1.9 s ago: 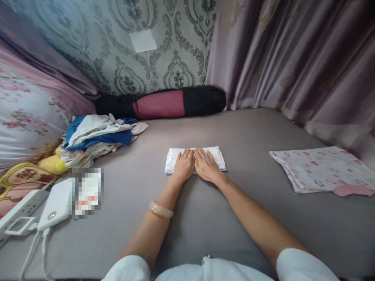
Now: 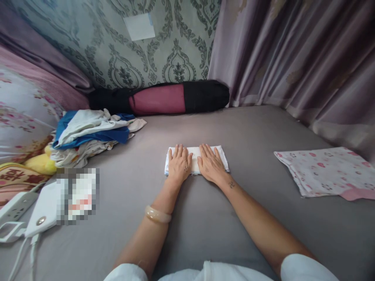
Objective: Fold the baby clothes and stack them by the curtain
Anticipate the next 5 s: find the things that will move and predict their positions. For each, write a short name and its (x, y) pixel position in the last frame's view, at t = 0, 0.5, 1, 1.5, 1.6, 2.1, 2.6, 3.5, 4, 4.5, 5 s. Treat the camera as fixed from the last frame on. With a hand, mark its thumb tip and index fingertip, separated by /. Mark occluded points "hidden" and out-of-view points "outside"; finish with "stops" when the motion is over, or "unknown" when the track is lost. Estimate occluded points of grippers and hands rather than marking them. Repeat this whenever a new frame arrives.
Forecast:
left hand: (191, 155)/(187, 148) (191, 156)/(186, 149) (189, 156)/(183, 149) (185, 155)/(179, 148) (185, 156)/(179, 149) (178, 152)/(172, 145) (179, 155)/(171, 148) (179, 150)/(174, 144) (176, 148)/(175, 144) (168, 146)/(170, 144) (160, 145)/(164, 145)
right hand: (200, 157)/(200, 146) (200, 158)/(202, 148) (202, 157)/(207, 148) (206, 155)/(210, 147) (206, 156)/(210, 147) (211, 153)/(216, 144) (212, 154)/(218, 146) (201, 155)/(205, 146) (197, 158)/(201, 148) (186, 157)/(190, 148) (180, 158)/(184, 147)

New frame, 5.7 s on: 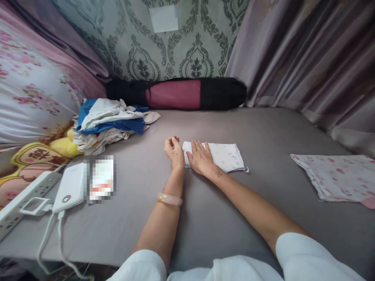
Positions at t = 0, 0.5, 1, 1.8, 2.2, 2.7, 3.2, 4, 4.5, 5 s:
left hand: (173, 138)/(176, 138) (172, 137)/(175, 137) (172, 137)/(175, 137) (196, 149)/(201, 145) (205, 152)/(207, 147) (207, 153)/(206, 146) (211, 156)/(207, 147) (188, 146)/(184, 145) (186, 145)/(183, 151) unknown
right hand: (189, 152)/(193, 142) (186, 152)/(190, 143) (183, 153)/(185, 144) (203, 152)/(203, 143) (212, 154)/(213, 144) (214, 153)/(216, 144) unknown

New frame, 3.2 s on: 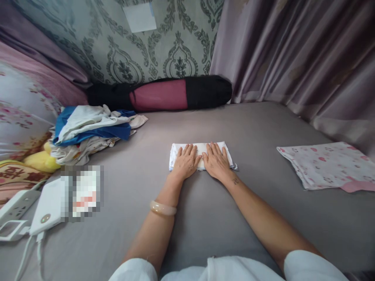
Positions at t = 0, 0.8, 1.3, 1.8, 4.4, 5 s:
folded white patterned baby garment: (201, 155) (202, 156) (202, 156) (200, 156) (314, 163) (311, 164)
left hand: (200, 156)/(196, 147) (176, 148)/(172, 147) (174, 148)/(172, 153) unknown

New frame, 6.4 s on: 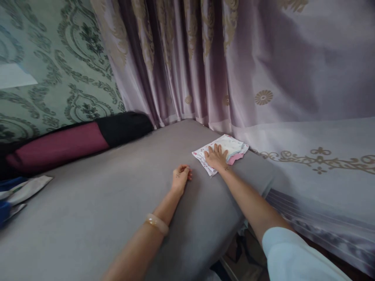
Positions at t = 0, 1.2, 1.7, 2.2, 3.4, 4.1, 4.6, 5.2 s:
white baby shirt with bear print: hidden outside outside outside outside outside outside (21, 184)
left hand: (190, 167)/(189, 167) (112, 204)/(113, 206) (111, 202)/(111, 205) (113, 203)/(112, 206) outside outside unknown
right hand: (206, 152)/(209, 147) (227, 144)/(234, 145) unknown

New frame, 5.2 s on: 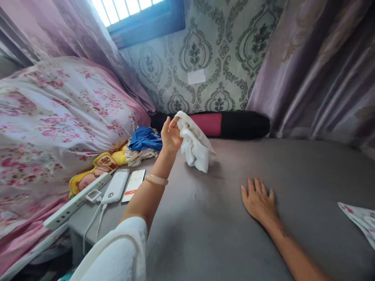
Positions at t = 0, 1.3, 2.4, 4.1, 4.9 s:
white baby shirt with bear print: (195, 144) (236, 198) (263, 190) (235, 156) (241, 151)
left hand: (169, 116)/(180, 115) (237, 191)/(253, 168) (238, 186)/(238, 185) (197, 120)/(197, 121) (209, 117)/(205, 118)
right hand: (245, 188)/(250, 180) (264, 171)/(254, 161) (308, 160)/(308, 161) (305, 129)/(302, 129) (296, 122)/(292, 125)

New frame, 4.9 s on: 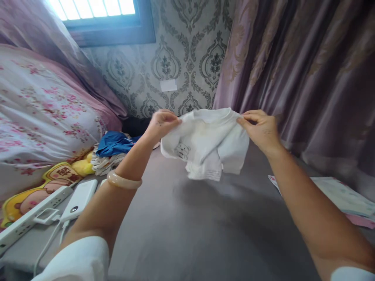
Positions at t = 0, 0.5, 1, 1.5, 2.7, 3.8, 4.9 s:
white baby shirt with bear print: (205, 143) (205, 142) (211, 144) (206, 142) (204, 185) (199, 186) (198, 180)
left hand: (180, 118)/(177, 119) (180, 113)/(177, 114) (181, 116)/(179, 117) (179, 113)/(179, 116) (180, 153)/(182, 155) (184, 154)/(184, 155) (174, 160)/(170, 165)
right hand: (235, 121)/(234, 123) (239, 117)/(237, 119) (238, 116)/(236, 118) (238, 116)/(236, 120) (220, 154)/(218, 156) (208, 155)/(208, 156) (224, 166)/(223, 168)

